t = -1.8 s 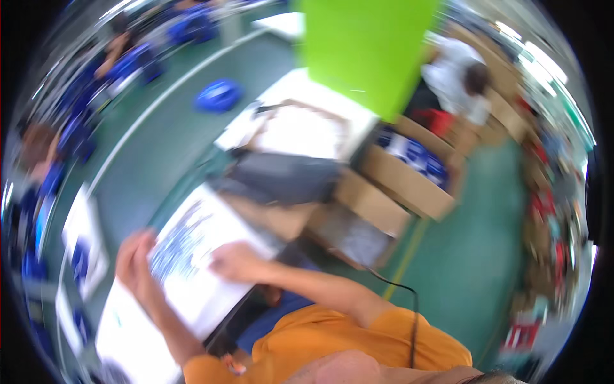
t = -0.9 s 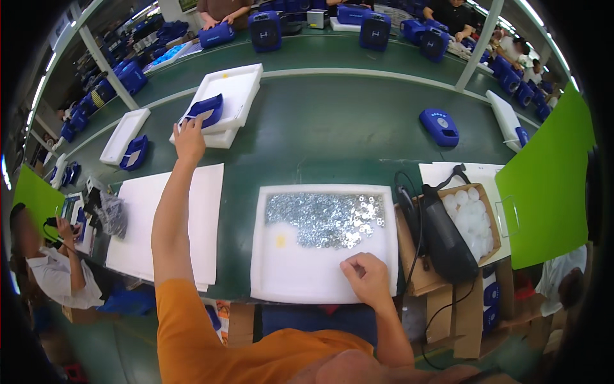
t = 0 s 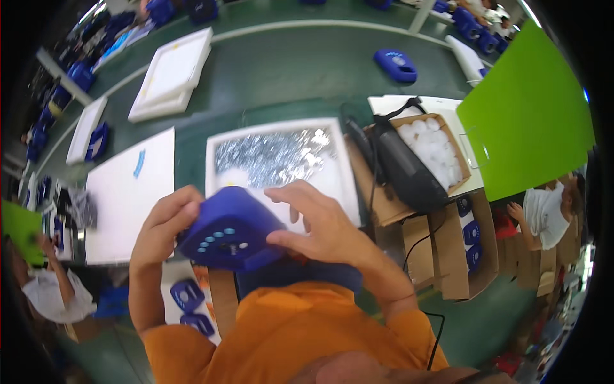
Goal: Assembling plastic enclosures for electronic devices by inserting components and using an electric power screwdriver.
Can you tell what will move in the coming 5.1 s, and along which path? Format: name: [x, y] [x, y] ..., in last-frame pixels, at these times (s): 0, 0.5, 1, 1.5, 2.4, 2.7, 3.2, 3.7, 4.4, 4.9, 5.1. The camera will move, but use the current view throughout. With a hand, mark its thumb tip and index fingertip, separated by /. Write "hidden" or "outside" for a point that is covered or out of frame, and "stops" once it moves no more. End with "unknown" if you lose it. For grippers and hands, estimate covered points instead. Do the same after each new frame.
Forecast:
blue plastic enclosure with buttons: [231, 233] [240, 231] [277, 193] stops
translucent white plastic disc: hidden hidden hidden hidden hidden hidden [393, 149] [280, 189] stops
left hand: [191, 200]/[195, 213] [200, 174]/[230, 179] [211, 183]/[214, 183] [218, 175]/[219, 173] [207, 169]/[212, 169] [214, 166]/[215, 164] [238, 157]/[238, 151] [257, 160]/[256, 157] [258, 166]/[257, 161] [264, 173]/[265, 167] [267, 175]/[268, 170]
right hand: [273, 237]/[269, 190] [306, 216]/[309, 186] [313, 176]/[315, 177] [337, 173]/[341, 174] [447, 154]/[447, 148] [432, 156]/[435, 149] [398, 146]/[400, 140] [282, 183]/[285, 177] [333, 158]/[334, 155] [330, 151]/[332, 150] [314, 165]/[314, 162]

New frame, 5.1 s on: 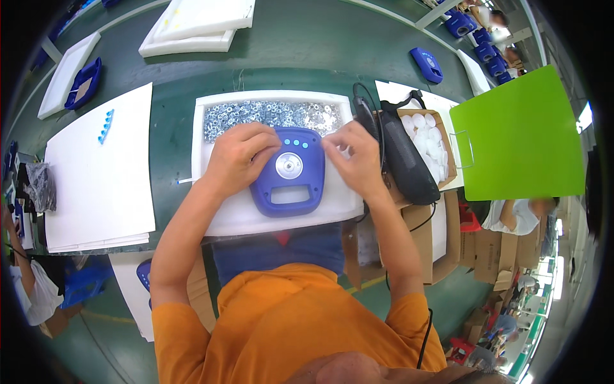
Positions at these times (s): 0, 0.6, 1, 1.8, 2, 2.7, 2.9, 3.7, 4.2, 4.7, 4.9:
left hand: [274, 148]/[275, 143] [277, 157]/[279, 151] [282, 163]/[285, 158] [279, 170]/[285, 165] [276, 168]/[281, 164] [268, 171]/[278, 163] [269, 172]/[277, 164] [268, 172]/[278, 165] [267, 175]/[277, 170] [276, 172]/[279, 170] [277, 172]/[279, 168]
right hand: [325, 144]/[326, 140] [295, 170]/[299, 169] [306, 172]/[306, 163] [313, 180]/[313, 174] [314, 181]/[315, 175] [283, 212]/[297, 194] [283, 212]/[299, 200] [281, 212]/[301, 203] [284, 205]/[300, 196] [363, 133]/[379, 120] [366, 129]/[380, 116]

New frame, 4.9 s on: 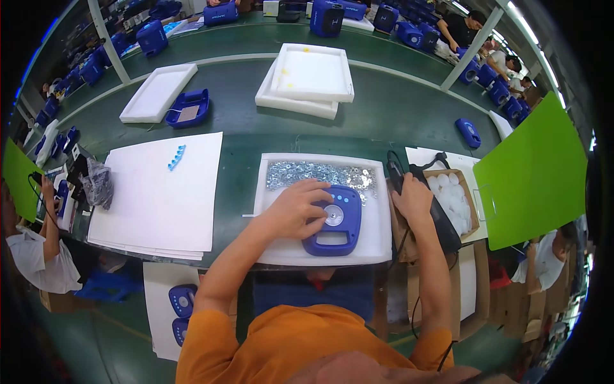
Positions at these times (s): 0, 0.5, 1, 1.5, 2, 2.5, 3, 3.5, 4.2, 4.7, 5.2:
blue plastic enclosure with buttons: [332, 220] [332, 220] [332, 220] [332, 220] [332, 220] [332, 220] [332, 220] [332, 220] [332, 220] [332, 217] [338, 157]
black electric screwdriver: [398, 179] [449, 209] [392, 199] [359, 184] [358, 178] [358, 175] [358, 176] [362, 175] [407, 188] [400, 193] [400, 193]
translucent white plastic disc: [332, 215] [332, 215] [332, 215] [332, 215] [332, 215] [332, 215] [332, 215] [332, 215] [332, 215] [334, 213] [337, 151]
left hand: [321, 221]/[322, 218] [316, 218]/[319, 215] [318, 220]/[322, 216] [318, 220]/[322, 217] [318, 221]/[320, 218] [317, 219]/[320, 217] [317, 219]/[320, 217] [315, 218]/[319, 216] [313, 217]/[318, 216] [310, 253]/[310, 244] [308, 197]/[301, 183]
right hand: [396, 191]/[408, 179] [469, 187]/[463, 181] [379, 185]/[388, 180] [345, 177]/[360, 170] [333, 180]/[348, 174] [329, 179]/[343, 169] [326, 182]/[341, 172] [331, 181]/[343, 171] [397, 183]/[405, 179] [362, 196]/[367, 192] [358, 202]/[362, 199]

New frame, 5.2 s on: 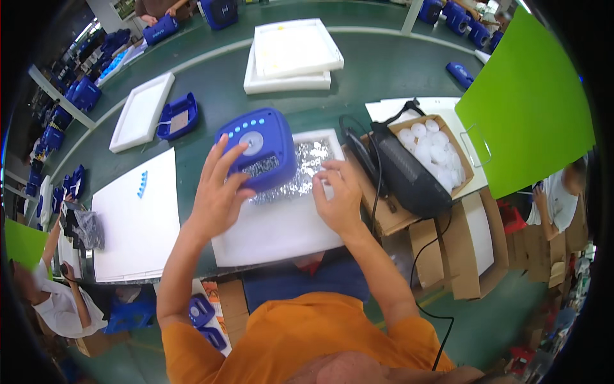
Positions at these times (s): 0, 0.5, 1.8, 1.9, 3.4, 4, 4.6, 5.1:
blue plastic enclosure with buttons: [255, 150] [307, 71] stops
blue plastic enclosure with buttons: [178, 117] [178, 117] [239, 216] [240, 218] [279, 210] stops
translucent white plastic disc: [251, 144] [300, 67] stops
left hand: [256, 193]/[245, 181] [227, 114]/[220, 97] [201, 189]/[207, 197] [207, 192]/[213, 201] [216, 188]/[215, 187] [216, 185]/[217, 187] [213, 180]/[211, 178] [247, 166]/[245, 169]
right hand: [316, 183]/[319, 178] [312, 187]/[314, 185] [279, 205]/[275, 176] [280, 209]/[276, 179] [240, 283]/[243, 281] [303, 244]/[300, 247] [433, 159]/[436, 147] [437, 144]/[439, 143]

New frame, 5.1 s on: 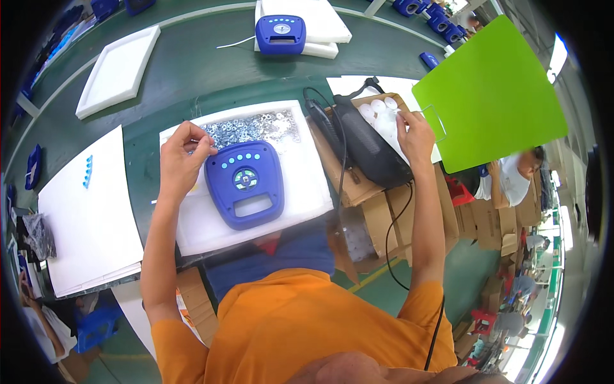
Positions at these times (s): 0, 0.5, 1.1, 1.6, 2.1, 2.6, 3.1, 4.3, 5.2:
translucent white plastic disc: [393, 113] [247, 179] stops
left hand: [207, 138]/[205, 141] [209, 146]/[211, 137] [228, 161]/[227, 156] [235, 169]/[233, 163] [238, 173]/[237, 169] [241, 180]/[243, 176] [228, 188]/[238, 183] [224, 191]/[237, 187] [221, 194]/[237, 188]
right hand: [400, 118]/[401, 118] [253, 173]/[253, 167] [301, 137]/[301, 133] [294, 140]/[296, 139] [258, 182]/[257, 179] [270, 174]/[269, 166] [272, 181]/[272, 175] [251, 215]/[254, 190] [251, 213]/[255, 190]

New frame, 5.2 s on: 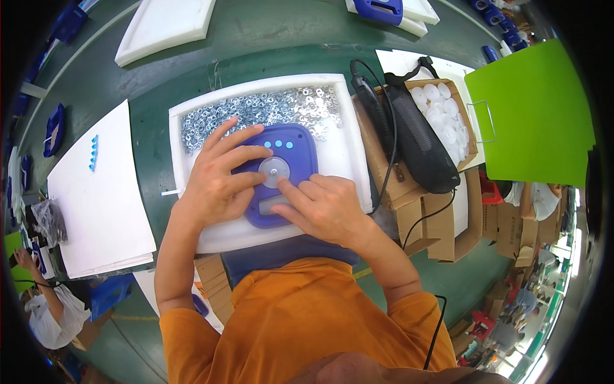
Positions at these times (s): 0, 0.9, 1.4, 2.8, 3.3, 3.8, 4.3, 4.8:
blue plastic enclosure with buttons: [275, 176] [275, 176] [275, 176] [275, 176] [275, 176] [275, 176] [274, 177] [219, 78]
black electric screwdriver: [374, 110] [422, 103] [415, 169] [299, 138] [405, 93] [365, 93] [381, 121] [381, 121]
translucent white plastic disc: [273, 172] [272, 173] [272, 173] [272, 173] [272, 173] [272, 173] [274, 174] [214, 67]
left hand: [242, 185]/[261, 179] [246, 176]/[263, 174] [249, 174]/[262, 172] [254, 172]/[263, 174] [246, 175]/[262, 175] [241, 170]/[258, 170] [272, 224]/[263, 214] [216, 130]/[208, 117]
right hand: [276, 209]/[283, 183] [406, 103]/[419, 101] [392, 144]/[410, 128] [248, 150]/[268, 119] [392, 81]/[396, 78] [351, 98]/[368, 96] [305, 112]/[308, 112] [304, 115]/[307, 116]

